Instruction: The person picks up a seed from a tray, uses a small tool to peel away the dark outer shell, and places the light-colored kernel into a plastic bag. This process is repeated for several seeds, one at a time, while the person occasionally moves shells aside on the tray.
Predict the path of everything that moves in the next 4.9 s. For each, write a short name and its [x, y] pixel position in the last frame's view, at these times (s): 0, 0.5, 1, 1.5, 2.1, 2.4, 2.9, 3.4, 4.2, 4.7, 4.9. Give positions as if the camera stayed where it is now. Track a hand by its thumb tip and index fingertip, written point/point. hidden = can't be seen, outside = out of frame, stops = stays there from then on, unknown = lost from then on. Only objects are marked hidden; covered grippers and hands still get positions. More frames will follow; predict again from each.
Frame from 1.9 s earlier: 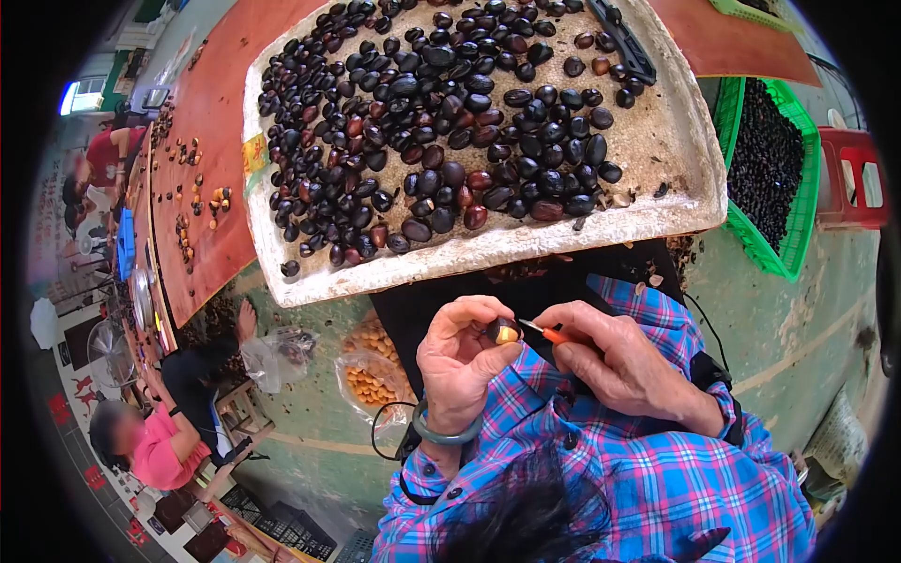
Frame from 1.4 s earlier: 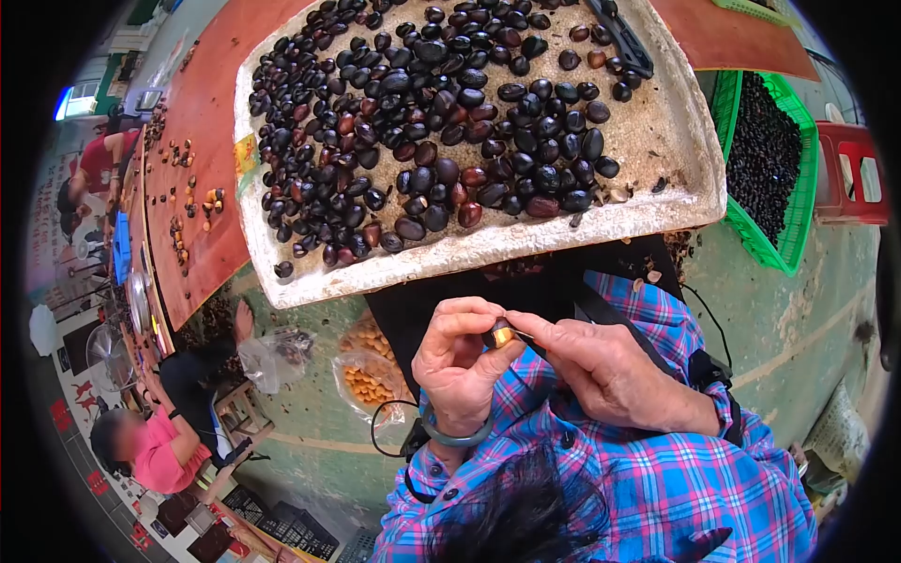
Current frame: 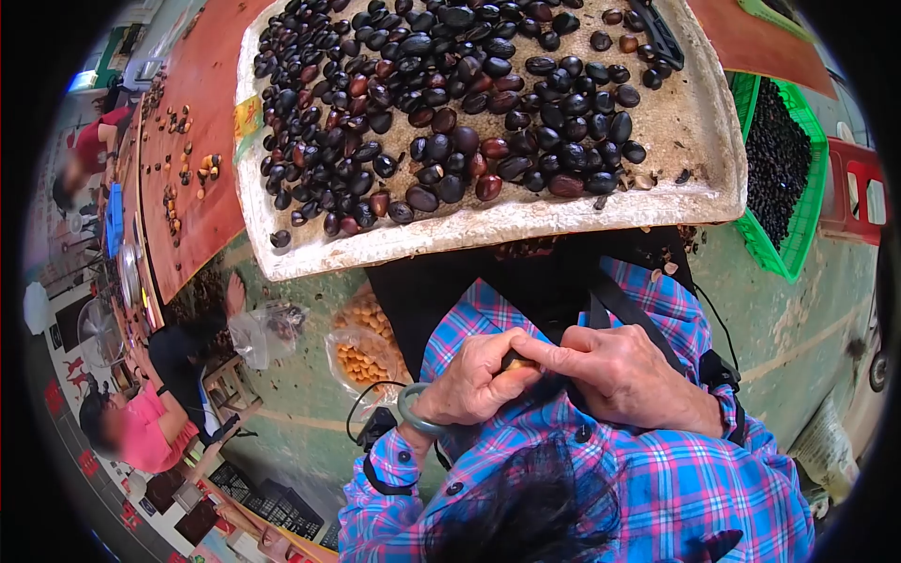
small orange-handled knife: hidden hidden [582, 308] [575, 342] [564, 331] [565, 322] [566, 307] [567, 294] [563, 289] [580, 284] [578, 295]
dark seed with yellow kernel: [515, 362] [514, 365] [532, 357] [525, 333] [529, 325] [536, 330] [525, 341] [515, 337] hidden hidden hidden
dark seed with yellow kernel: [418, 149] [418, 149] [418, 149] [418, 149] [418, 149] [418, 149] [418, 149] [418, 149] [418, 149] [425, 152] [482, 249]
left hand: [539, 378]/[536, 360] [534, 372]/[533, 356] [562, 376]/[550, 357] [546, 349]/[551, 312] [549, 341]/[551, 292] [563, 336]/[548, 285] [553, 336]/[541, 321] [522, 359]/[538, 319] [315, 314]/[304, 308] [425, 169]/[427, 138] [495, 270]/[487, 232]
right hand: [574, 377]/[520, 337] [573, 381]/[522, 347] [596, 326]/[585, 305] [588, 360]/[569, 322] [584, 363]/[553, 300] [588, 361]/[552, 302] [582, 364]/[538, 313] [588, 328]/[563, 272] [575, 304]/[569, 281] [591, 298]/[579, 263] [591, 312]/[570, 247]

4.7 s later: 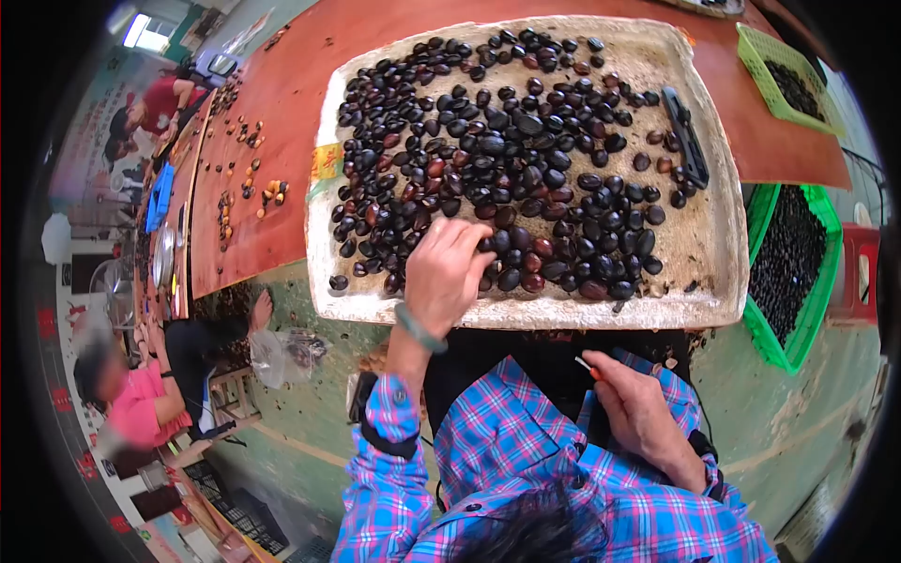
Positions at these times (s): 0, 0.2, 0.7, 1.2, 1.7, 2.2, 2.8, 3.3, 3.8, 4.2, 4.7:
small orange-handled knife: [591, 370] [589, 379] [579, 398] [580, 400] [572, 401] [580, 396] [580, 398] [578, 400] [570, 403] [572, 404] hidden
dark seed with yellow kernel: [486, 243] [520, 333] [546, 378] [547, 385] [549, 385] [545, 376] stops
left hand: [484, 258]/[491, 233] [528, 352]/[527, 321] [548, 397]/[552, 356] [549, 404]/[542, 370] [549, 402]/[547, 369] [536, 386]/[538, 355] [547, 397]/[544, 357] [555, 404]/[541, 369] [557, 403]/[537, 382] [557, 403]/[539, 384] [557, 395]/[535, 380]
right hand: [598, 382]/[593, 354] [597, 393]/[588, 341] [585, 415]/[570, 366] [585, 416]/[569, 369] [586, 421]/[569, 373] [583, 411]/[571, 366] [586, 414]/[572, 367] [585, 415]/[570, 371] [587, 424]/[568, 370] [589, 424]/[565, 369] [582, 422]/[560, 366]

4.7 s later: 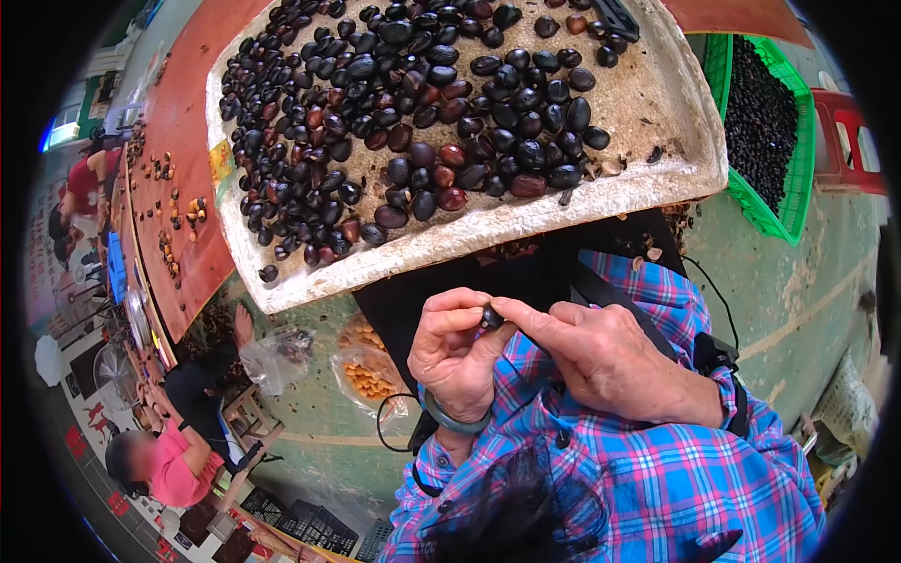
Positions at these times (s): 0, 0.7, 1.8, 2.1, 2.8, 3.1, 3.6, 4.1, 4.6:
small orange-handled knife: hidden hidden [530, 309] [537, 328] [527, 336] [526, 335] hidden hidden hidden
dark seed with yellow kernel: [490, 317] [486, 314] [482, 319] [492, 312] [488, 323] [487, 323] [487, 321] [487, 322] [490, 354]
left hand: [514, 328]/[477, 318] [515, 321]/[506, 292] [478, 332]/[496, 304] [506, 337]/[476, 290] [518, 342]/[469, 314] [516, 343]/[463, 314] [525, 332]/[469, 323] [521, 322]/[503, 300] [513, 358]/[515, 341]
right hand: [557, 353]/[500, 293] [555, 354]/[502, 296] [544, 325]/[531, 298] [549, 341]/[514, 295] [545, 357]/[506, 298] [546, 359]/[506, 299] [549, 357]/[497, 295] [557, 353]/[502, 296] [561, 376]/[503, 334]

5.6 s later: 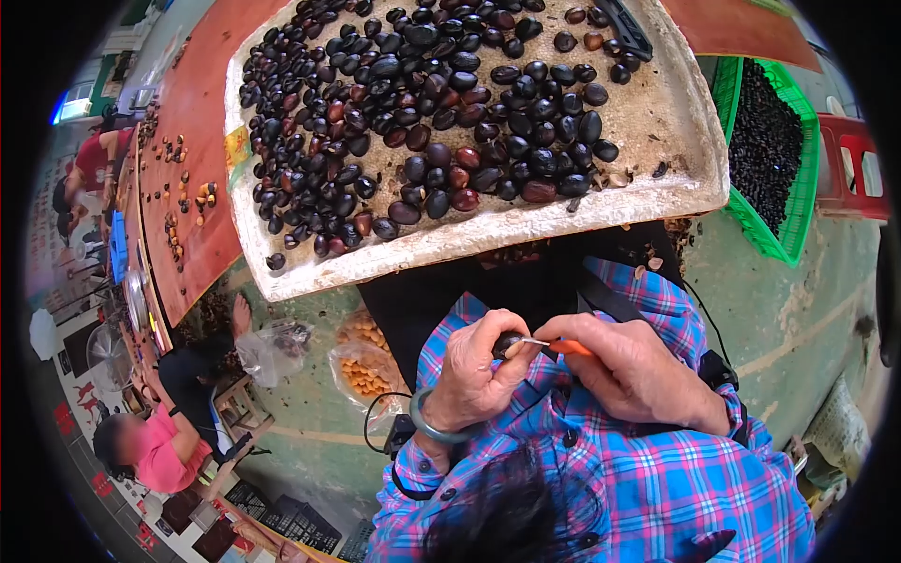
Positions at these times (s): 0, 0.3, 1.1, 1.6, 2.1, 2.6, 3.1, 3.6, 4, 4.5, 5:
small orange-handled knife: [560, 346] [543, 352] hidden hidden [548, 320] [552, 346] [546, 350] [542, 341] [540, 335] [536, 327] [547, 296]
dark seed with yellow kernel: [508, 345] [510, 348] [502, 340] [502, 359] [502, 359] [506, 340] [509, 343] [505, 352] [510, 372] [496, 365] hidden
left hand: [536, 344]/[523, 328] [534, 356]/[523, 333] [540, 349]/[531, 332] [526, 362]/[528, 359] [536, 378]/[527, 363] [531, 355]/[526, 313] [536, 355]/[532, 307] [525, 365]/[516, 339] [526, 379]/[520, 363] [515, 377]/[508, 355] [334, 360]/[326, 365]
right hand: [575, 362]/[548, 327] [576, 375]/[531, 329] [571, 369]/[524, 328] [568, 384]/[513, 339] [565, 350]/[544, 313] [562, 364]/[531, 317] [568, 366]/[529, 319] [565, 373]/[520, 331] [562, 385]/[513, 351] [552, 339]/[524, 309] [574, 313]/[555, 284]

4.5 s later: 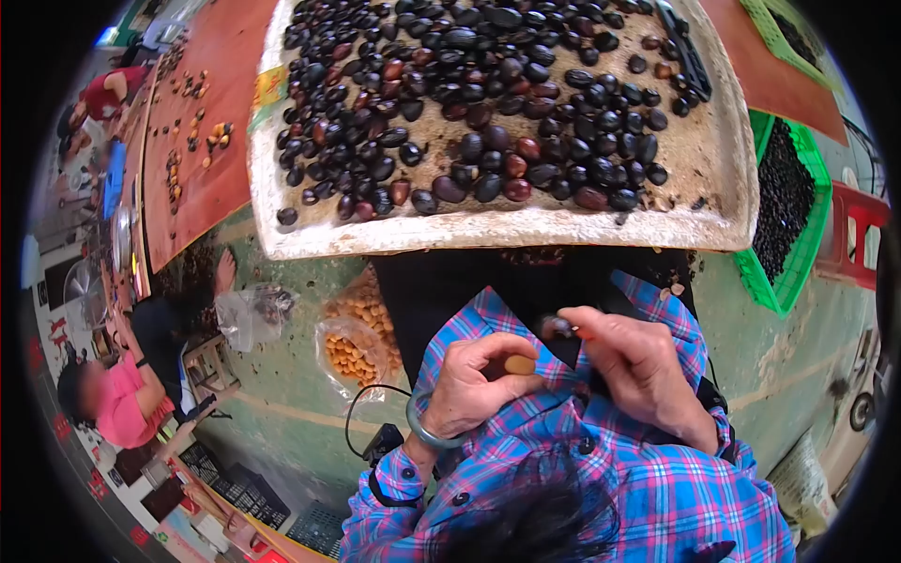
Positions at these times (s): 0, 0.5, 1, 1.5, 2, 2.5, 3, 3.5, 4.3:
small orange-handled knife: [577, 331] [581, 302] [588, 301] [582, 330] [586, 344] [588, 340] [576, 334] hidden hidden
dark seed with yellow kernel: [449, 189] [449, 189] [450, 195] [535, 294] [543, 313] [545, 317] [546, 313] [543, 308] [545, 369]
left hand: [537, 380]/[533, 356] [323, 334]/[313, 338] [463, 202]/[447, 180] [527, 295]/[529, 266] [545, 340]/[540, 285] [551, 347]/[545, 294] [563, 333]/[547, 294] [569, 323]/[560, 280] [558, 394]/[561, 383]
right hand: [589, 346]/[571, 311] [604, 323]/[592, 292] [614, 326]/[599, 290] [591, 350]/[575, 291] [591, 365]/[576, 305] [594, 356]/[581, 300] [593, 359]/[574, 291] [593, 356]/[574, 289] [582, 377]/[553, 330]

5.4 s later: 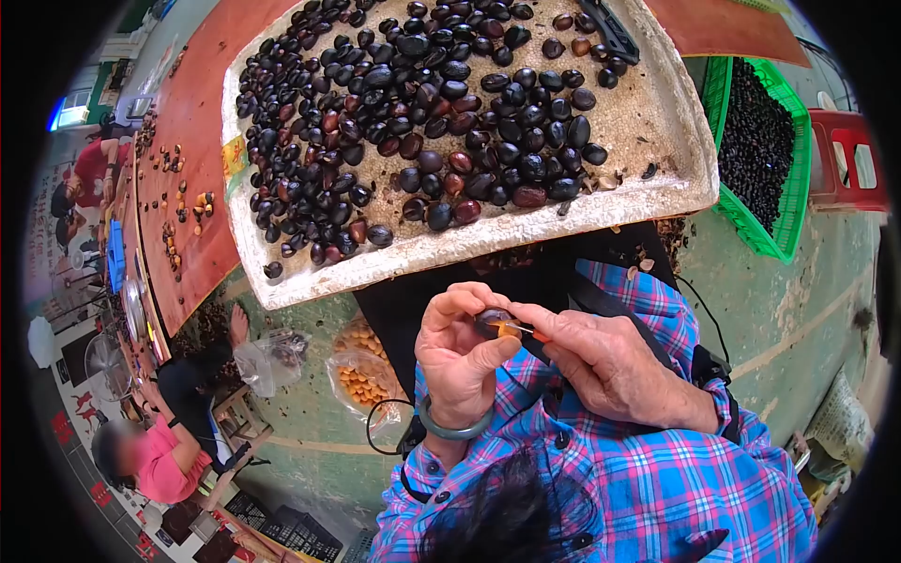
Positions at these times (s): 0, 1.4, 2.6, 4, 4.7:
dark seed with yellow kernel: [497, 325] [497, 315] [487, 342] [498, 366] [499, 364]
left hand: [517, 349]/[477, 304] [522, 322]/[507, 293] [473, 369]/[509, 325] [510, 385]/[517, 378] [527, 383]/[536, 373]
right hand: [551, 355]/[516, 297] [567, 343]/[514, 296] [549, 365]/[509, 312] [572, 367]/[521, 320] [563, 385]/[505, 348]

